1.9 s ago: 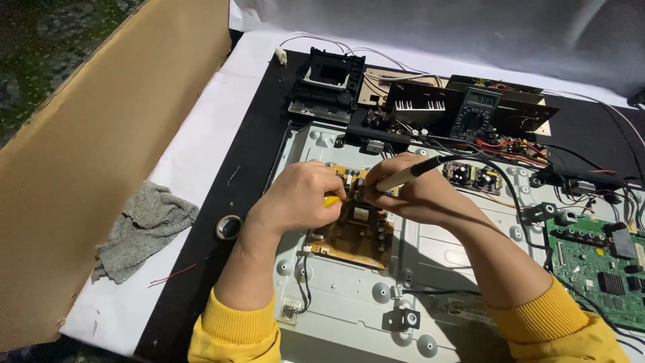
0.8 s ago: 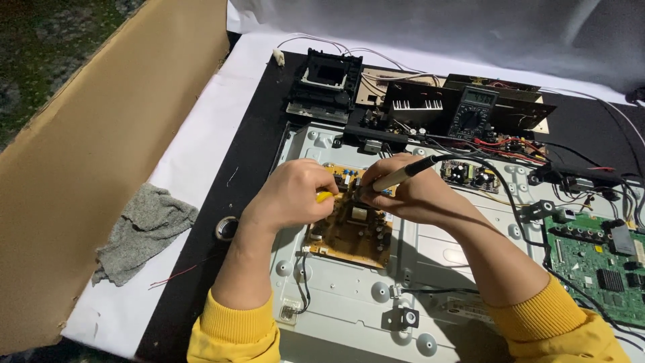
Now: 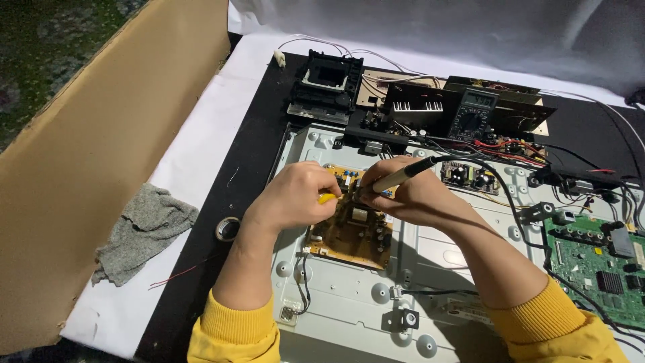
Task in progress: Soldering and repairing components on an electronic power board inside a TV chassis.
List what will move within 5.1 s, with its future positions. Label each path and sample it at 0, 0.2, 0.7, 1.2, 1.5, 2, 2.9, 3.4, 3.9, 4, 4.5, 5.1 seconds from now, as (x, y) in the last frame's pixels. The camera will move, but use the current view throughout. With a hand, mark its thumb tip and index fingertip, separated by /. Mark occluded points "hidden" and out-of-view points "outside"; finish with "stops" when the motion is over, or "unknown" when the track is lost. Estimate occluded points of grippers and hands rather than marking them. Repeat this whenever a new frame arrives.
white-handled soldering iron: (396, 178) (397, 178) (403, 179) (402, 180) (400, 176) (407, 148) (403, 152) (403, 153) (414, 148) (419, 145) (416, 139) (412, 144)
left hand: (334, 195)/(333, 198) (333, 195)/(334, 198) (333, 198)/(333, 202) (340, 199)/(333, 202) (338, 196)/(334, 198) (332, 191)/(340, 190) (332, 191)/(336, 193) (332, 192)/(337, 192) (329, 185)/(335, 185) (329, 183)/(335, 184) stops
right hand: (362, 200)/(359, 187) (364, 199)/(361, 189) (369, 201)/(367, 189) (370, 200)/(366, 187) (370, 199)/(366, 186) (378, 172)/(382, 135) (374, 178)/(371, 155) (366, 185)/(369, 170) (377, 181)/(377, 164) (384, 176)/(383, 158) (382, 172)/(384, 150) (377, 175)/(380, 153)

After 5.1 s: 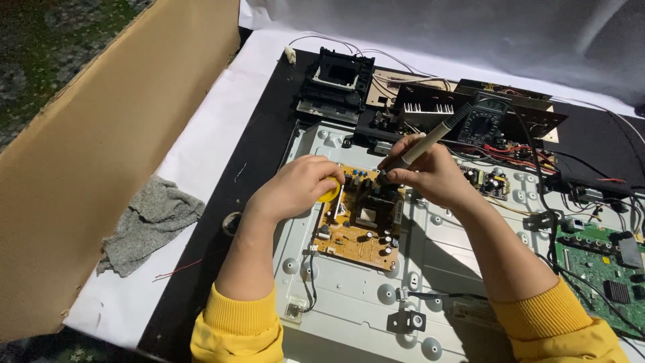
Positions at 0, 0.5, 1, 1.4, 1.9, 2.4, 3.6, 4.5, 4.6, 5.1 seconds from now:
white-handled soldering iron: (423, 145) (421, 148) (419, 149) (420, 148) (420, 148) (417, 153) (413, 158) (456, 165) (446, 177) (406, 216)
yellow spool of solder wick: (329, 189) (329, 188) (325, 187) (325, 187) (325, 187) (318, 196) (333, 205) (348, 210) (352, 215) (363, 214)
left hand: (335, 179)/(345, 178) (335, 178)/(343, 178) (329, 174)/(338, 176) (329, 175)/(337, 177) (330, 175)/(338, 175) (327, 188)/(335, 187) (338, 203)/(345, 203) (356, 199)/(365, 192) (358, 203)/(367, 196) (368, 203)/(374, 193)
right hand: (387, 176)/(390, 154) (388, 178)/(389, 159) (383, 179)/(386, 159) (381, 180)/(384, 159) (382, 179)/(384, 158) (380, 187)/(381, 167) (376, 191)/(378, 172) (416, 173)/(409, 169) (405, 185)/(400, 179) (385, 206)/(387, 196)

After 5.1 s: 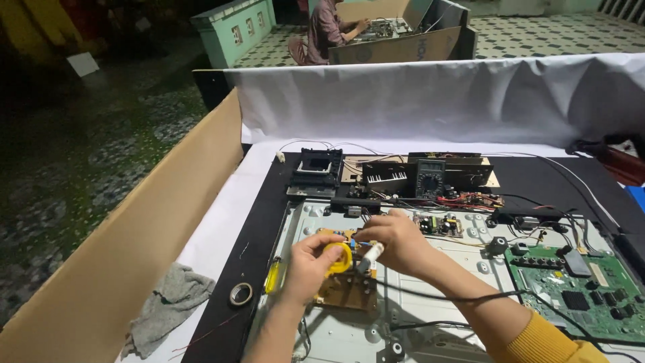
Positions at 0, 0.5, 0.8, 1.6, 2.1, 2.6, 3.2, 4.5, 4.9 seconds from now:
white-handled soldering iron: (373, 255) (378, 268) (384, 264) (423, 238) (398, 253) (382, 268) (376, 275) (372, 281) (372, 282)
yellow spool of solder wick: (338, 257) (349, 266) (344, 267) (296, 262) (291, 283) (303, 281) stops
left hand: (340, 248)/(344, 240) (354, 257)/(357, 249) (346, 257)/(351, 248) (302, 257)/(300, 246) (303, 277)/(306, 275) (312, 275)/(315, 273) stops
right hand: (356, 249)/(355, 241) (364, 249)/(365, 247) (370, 247)/(377, 251) (391, 244)/(388, 234) (365, 262)/(367, 254) (358, 272)/(358, 261) (352, 276)/(350, 268) (347, 279)/(346, 273) (348, 281)/(348, 275)

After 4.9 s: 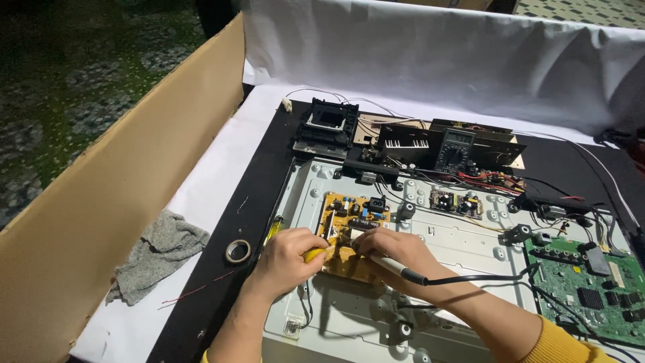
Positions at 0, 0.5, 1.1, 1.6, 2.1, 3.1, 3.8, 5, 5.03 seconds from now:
white-handled soldering iron: (388, 264) (400, 257) (399, 266) (399, 266) (399, 267) (393, 270) (395, 266) (417, 221) (418, 222)
left hand: (326, 251)/(328, 250) (320, 250)/(323, 246) (320, 254)/(324, 252) (321, 255)/(325, 253) (317, 255)/(322, 252) (319, 253)/(323, 251) (319, 254)/(323, 252) (315, 238)/(320, 235) (314, 235)/(319, 234)
right hand: (361, 259)/(362, 253) (367, 256)/(368, 250) (368, 263)/(370, 258) (367, 263)/(369, 259) (367, 264)/(369, 259) (358, 265)/(362, 260) (360, 265)/(361, 255) (376, 235)/(374, 219) (376, 231)/(374, 217)

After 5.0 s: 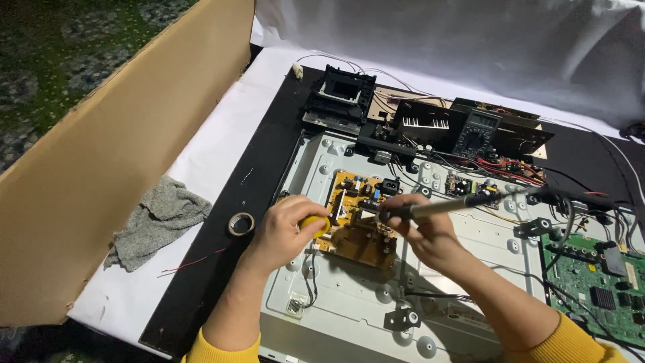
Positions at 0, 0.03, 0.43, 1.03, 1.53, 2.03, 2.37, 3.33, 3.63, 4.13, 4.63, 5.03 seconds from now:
white-handled soldering iron: (435, 209) (436, 209) (439, 180) (434, 176) (429, 179) (426, 179) (421, 179) (413, 199) stops
left hand: (325, 219)/(330, 216) (324, 216)/(329, 215) (316, 209)/(326, 208) (317, 208)/(328, 207) (318, 211)/(327, 206) (323, 216)/(331, 211) stops
right hand: (389, 220)/(388, 202) (390, 216)/(388, 200) (401, 191)/(395, 185) (405, 188)/(398, 182) (394, 194)/(392, 183) (388, 196)/(386, 186) (384, 197)/(382, 188) (375, 214)/(373, 205) (372, 214)/(371, 205) (376, 214)/(375, 206) stops

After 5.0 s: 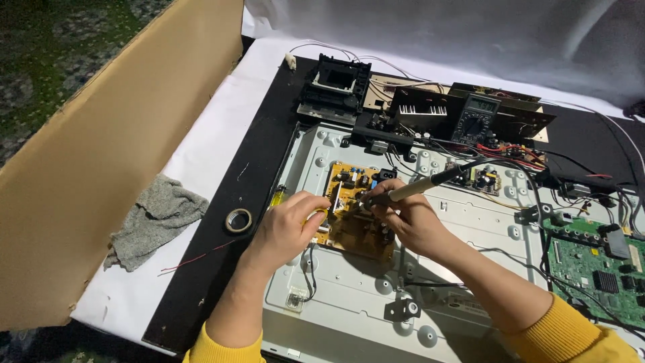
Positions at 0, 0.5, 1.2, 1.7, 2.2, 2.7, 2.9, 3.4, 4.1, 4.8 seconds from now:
white-handled soldering iron: (410, 189) (410, 188) (410, 195) (396, 218) (398, 233) (395, 242) (398, 231) (419, 211) (405, 221) (392, 259)
yellow spool of solder wick: (314, 215) (315, 214) (325, 213) (323, 214) (322, 214) (320, 214) (315, 215) (302, 222) stops
left hand: (322, 212)/(331, 207) (323, 211)/(332, 207) (327, 213)/(334, 209) (327, 212)/(335, 208) (326, 214)/(335, 207) (324, 211)/(333, 203) (318, 208)/(328, 201) (311, 214)/(315, 211) stops
right hand: (375, 206)/(373, 197) (376, 207)/(374, 197) (372, 211)/(370, 198) (374, 221)/(369, 211) (373, 235)/(369, 217) (372, 238)/(366, 221) (370, 235)/(369, 218) (377, 222)/(375, 211) (364, 227)/(363, 217) (360, 250)/(359, 237)

